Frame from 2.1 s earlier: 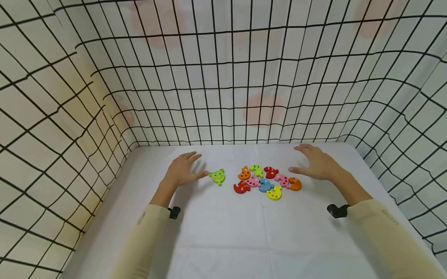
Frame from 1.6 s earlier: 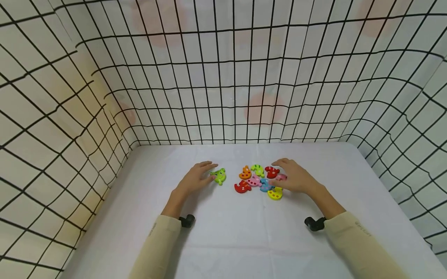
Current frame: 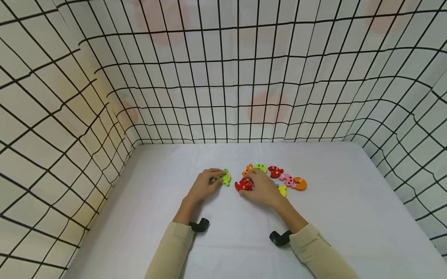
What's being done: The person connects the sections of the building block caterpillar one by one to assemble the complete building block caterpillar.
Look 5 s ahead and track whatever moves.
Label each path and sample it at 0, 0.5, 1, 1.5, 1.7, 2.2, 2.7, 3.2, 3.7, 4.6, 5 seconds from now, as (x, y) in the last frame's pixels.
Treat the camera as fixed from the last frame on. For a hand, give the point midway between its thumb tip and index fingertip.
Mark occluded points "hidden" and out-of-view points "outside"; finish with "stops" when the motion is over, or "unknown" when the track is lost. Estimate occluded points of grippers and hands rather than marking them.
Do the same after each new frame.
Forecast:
red caterpillar block: (244, 185) (234, 183) (232, 184) (232, 186) (230, 186) (229, 185) stops
orange spotted caterpillar block: (248, 170) (248, 170) (248, 170) (248, 170) (248, 170) (248, 171) (248, 172) (249, 170) (251, 174) (239, 184) (236, 186)
right hand: (244, 184) (234, 183) (232, 184) (232, 186) (234, 182) (251, 171) (249, 172) (249, 170) (252, 174) (239, 185) (237, 186)

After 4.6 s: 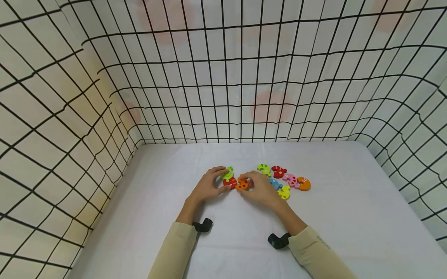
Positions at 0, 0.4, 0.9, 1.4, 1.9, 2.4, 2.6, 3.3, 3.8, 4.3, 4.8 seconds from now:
pink spotted caterpillar block: (262, 179) (262, 179) (262, 179) (262, 179) (258, 183) (254, 182) (254, 182) (249, 177) (245, 182) stops
right hand: (242, 185) (240, 186) (239, 188) (254, 180) (258, 184) (256, 182) (256, 182) (251, 178) (245, 182) stops

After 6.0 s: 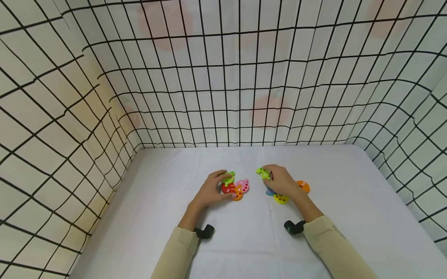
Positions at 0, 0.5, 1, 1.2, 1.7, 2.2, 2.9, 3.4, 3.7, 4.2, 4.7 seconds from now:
green spotted caterpillar block: (263, 174) (263, 175) (262, 174) (258, 175) (250, 179) stops
right hand: (265, 174) (265, 175) (263, 175) (260, 176) (252, 180) (252, 182) (258, 180) (272, 186) stops

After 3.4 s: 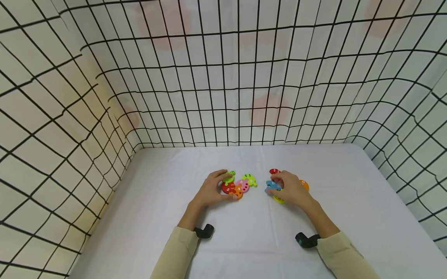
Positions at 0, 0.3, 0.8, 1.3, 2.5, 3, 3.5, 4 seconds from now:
blue caterpillar block: (273, 186) (272, 188) (271, 187) (272, 186) (259, 184) (259, 184) (258, 184) (255, 185)
right hand: (272, 185) (273, 188) (272, 187) (272, 187) (259, 183) (258, 183) (258, 184) (272, 183)

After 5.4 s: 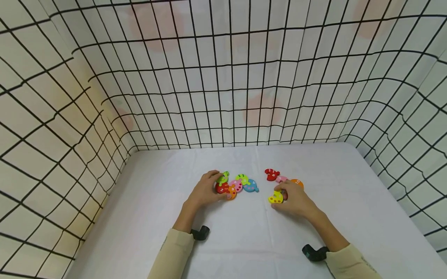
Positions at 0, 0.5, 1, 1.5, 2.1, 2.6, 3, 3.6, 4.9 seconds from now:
yellow spotted caterpillar block: (276, 198) (274, 191) (266, 188) (258, 189) stops
right hand: (276, 198) (275, 191) (266, 189) (259, 189) (258, 191) (269, 182) (276, 176) (272, 175) (268, 180)

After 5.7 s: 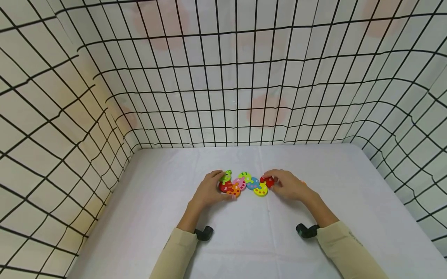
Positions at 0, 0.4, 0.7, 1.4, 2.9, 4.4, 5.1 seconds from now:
pink spotted caterpillar block: hidden hidden hidden (287, 183) (287, 179) (273, 175) (273, 176)
right hand: (270, 183) (271, 183) (270, 182) (287, 182) (287, 181) (274, 175) (274, 176)

